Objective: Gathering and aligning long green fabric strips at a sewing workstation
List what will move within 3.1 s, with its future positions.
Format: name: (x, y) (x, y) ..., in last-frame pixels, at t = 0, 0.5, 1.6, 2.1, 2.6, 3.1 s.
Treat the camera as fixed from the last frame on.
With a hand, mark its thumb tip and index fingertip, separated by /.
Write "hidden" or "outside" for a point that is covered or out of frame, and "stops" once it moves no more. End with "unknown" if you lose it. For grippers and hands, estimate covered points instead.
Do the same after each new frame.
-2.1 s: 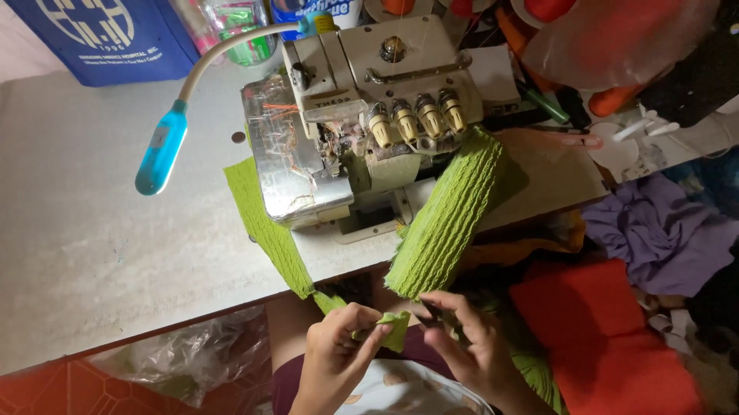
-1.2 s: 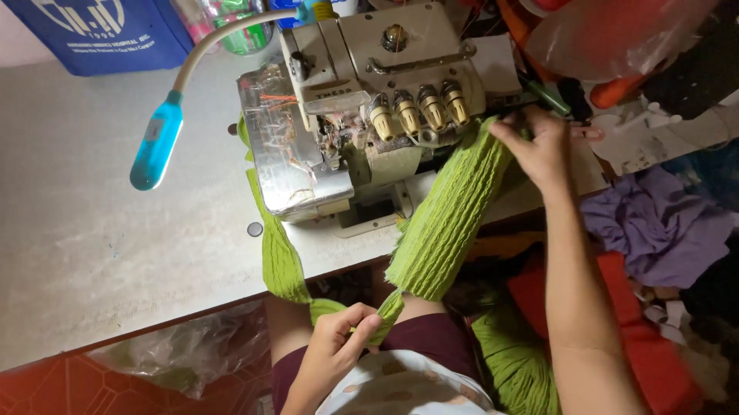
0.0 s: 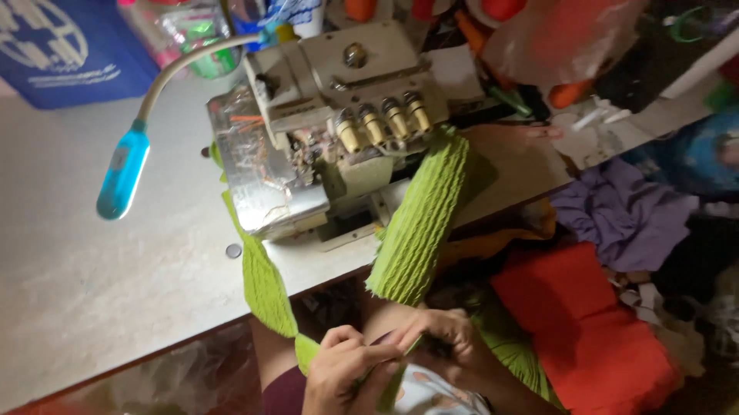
green-handled thread snips: (434, 344) hidden (394, 301) (421, 335) (619, 183) (471, 117)
green fabric strip: (395, 375) (434, 211) hidden hidden hidden hidden
green fabric strip: (266, 288) (316, 328) (309, 312) (325, 316) (474, 280) (424, 218)
green fabric strip: hidden (269, 262) (269, 262) (269, 262) (295, 302) (310, 303)
left hand: (400, 365)/(400, 357) (354, 350)/(363, 360) (361, 323)/(357, 335) (403, 350)/(381, 358) (363, 350)/(352, 350) (375, 342)/(360, 355)
right hand: (403, 354)/(403, 345) (490, 127)/(502, 120) (397, 311)/(405, 290) (399, 364)/(385, 317) (562, 186)/(583, 183) (450, 128)/(461, 126)

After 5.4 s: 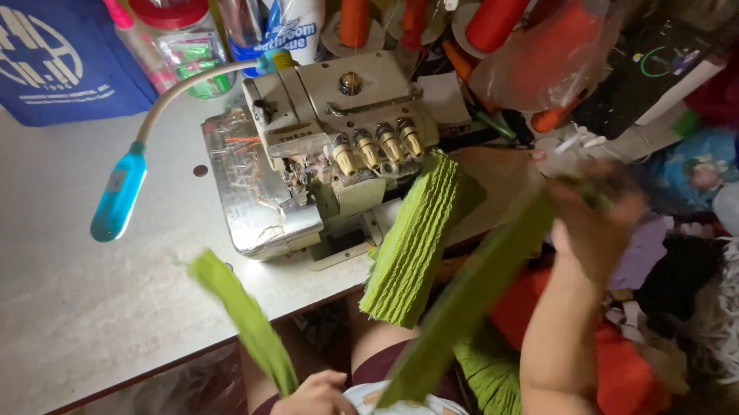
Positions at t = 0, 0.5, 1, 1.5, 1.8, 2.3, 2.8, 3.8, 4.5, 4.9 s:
green-handled thread snips: hidden hidden (408, 326) (398, 327) hidden hidden hidden hidden (466, 157) (483, 239)
green fabric strip: (473, 294) (415, 235) hidden hidden hidden hidden hidden hidden hidden hidden
green fabric strip: (252, 325) (355, 363) (360, 369) (361, 377) (397, 381) (426, 227) hidden hidden hidden hidden
green fabric strip: hidden (269, 393) (269, 393) (269, 393) (269, 393) (362, 367) (366, 364) (459, 282) (413, 242) hidden
left hand: (340, 408)/(340, 406) (351, 348)/(358, 353) (357, 343)/(362, 353) (357, 348)/(364, 358) (384, 388)/(387, 377) (358, 359)/(362, 371) (362, 349)/(369, 359) (391, 376)/(388, 381) (367, 341)/(367, 338) (365, 338)/(349, 327)
right hand: (549, 182)/(564, 184) (456, 149)/(474, 137) (407, 333)/(413, 310) (398, 335)/(403, 315) (407, 391)/(395, 365) (471, 146)/(475, 145) (420, 302)/(421, 271) (515, 188)/(520, 188) (446, 154)/(454, 158) (462, 237)/(473, 216)

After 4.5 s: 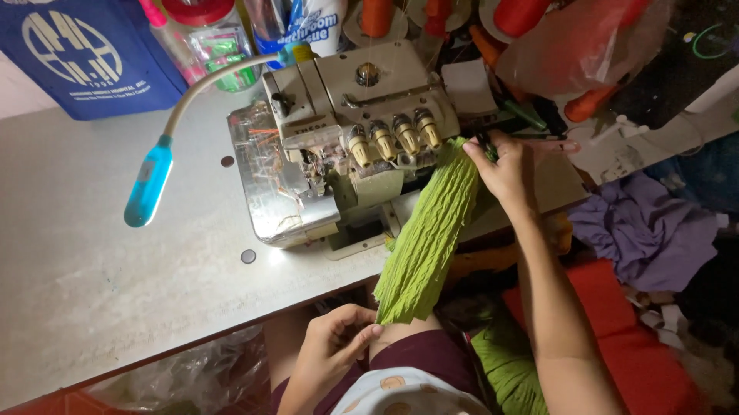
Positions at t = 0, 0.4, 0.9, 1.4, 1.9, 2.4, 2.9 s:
stack of green fabric strips: (427, 233) (427, 233) (427, 233) (427, 233) (446, 225) (442, 234) (460, 237)
green-handled thread snips: (488, 149) (498, 233) (406, 314) (552, 251) (539, 176) (545, 181) (545, 181)
left hand: (381, 330)/(381, 327) (379, 326)/(364, 315) (386, 326)/(385, 332) (352, 315)/(356, 298) (425, 249)/(401, 204) (455, 244)/(415, 199) (438, 237)/(434, 236)
right hand: (469, 146)/(477, 150) (479, 230)/(492, 209) (428, 327)/(422, 308) (515, 252)/(527, 230) (524, 217)/(538, 196) (502, 259)/(445, 233) (459, 257)/(436, 233)

